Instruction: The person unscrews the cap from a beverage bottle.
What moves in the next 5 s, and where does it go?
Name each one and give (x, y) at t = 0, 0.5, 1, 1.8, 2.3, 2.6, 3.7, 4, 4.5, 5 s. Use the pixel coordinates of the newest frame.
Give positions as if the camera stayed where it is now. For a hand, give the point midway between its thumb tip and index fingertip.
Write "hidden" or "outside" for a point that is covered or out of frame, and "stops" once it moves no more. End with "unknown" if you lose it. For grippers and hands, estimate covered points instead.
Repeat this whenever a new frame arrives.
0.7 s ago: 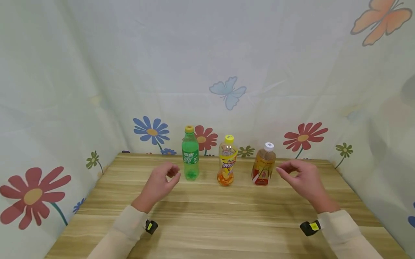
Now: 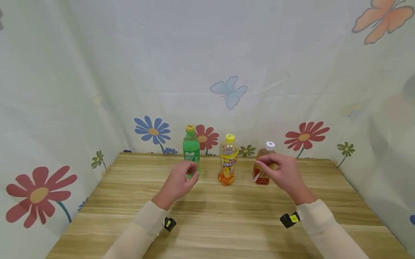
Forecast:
yellow-labeled iced tea bottle: (228, 161) (228, 161) (228, 161) (228, 161) (228, 161) (228, 161) (227, 161) (228, 163) (227, 168) (227, 175)
yellow cap of the iced tea bottle: (230, 137) (230, 137) (230, 137) (230, 137) (230, 137) (230, 138) (230, 138) (231, 139) (230, 143) (231, 149)
left hand: (203, 170) (214, 167) (223, 165) (230, 158) (232, 158) (233, 158) (233, 161) (234, 163) (236, 165) (237, 173)
right hand: (259, 163) (250, 157) (242, 147) (233, 137) (231, 136) (230, 136) (230, 137) (230, 139) (230, 142) (231, 148)

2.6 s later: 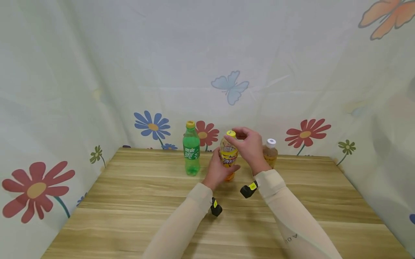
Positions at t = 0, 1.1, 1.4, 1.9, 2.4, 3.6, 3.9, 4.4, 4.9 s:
yellow-labeled iced tea bottle: (228, 158) (228, 158) (228, 160) (228, 165) (228, 173) (229, 189) stops
yellow cap of the iced tea bottle: (231, 135) (231, 135) (232, 136) (231, 140) (232, 146) (232, 160) stops
left hand: (233, 155) (233, 158) (234, 160) (237, 162) (237, 170) (241, 184) stops
right hand: (231, 133) (230, 134) (230, 136) (231, 139) (231, 145) (231, 160) stops

